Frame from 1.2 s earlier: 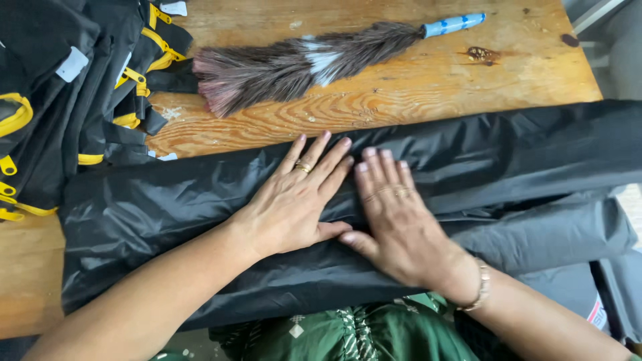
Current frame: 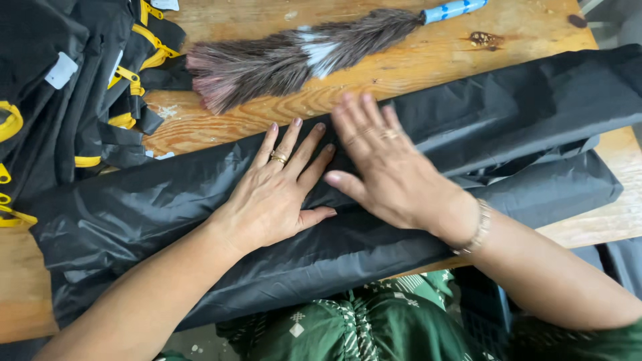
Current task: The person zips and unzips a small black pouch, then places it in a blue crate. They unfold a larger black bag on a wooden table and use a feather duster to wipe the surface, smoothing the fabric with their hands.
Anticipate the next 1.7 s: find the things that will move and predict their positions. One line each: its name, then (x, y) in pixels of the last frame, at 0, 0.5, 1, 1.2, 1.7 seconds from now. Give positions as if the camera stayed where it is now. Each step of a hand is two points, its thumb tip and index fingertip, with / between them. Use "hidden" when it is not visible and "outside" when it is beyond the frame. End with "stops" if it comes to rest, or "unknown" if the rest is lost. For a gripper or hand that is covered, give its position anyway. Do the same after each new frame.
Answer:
large black fabric bag: (336, 196) (333, 198) (336, 201) (338, 201) (363, 186)
left hand: (335, 212)/(331, 147) (337, 214)/(337, 147) (339, 217)/(328, 141) (339, 212)/(323, 139) (343, 186)/(335, 125)
right hand: (338, 171)/(346, 102) (428, 121)/(455, 69) (399, 173)/(417, 113) (405, 172)/(436, 114) (383, 197)/(377, 146)

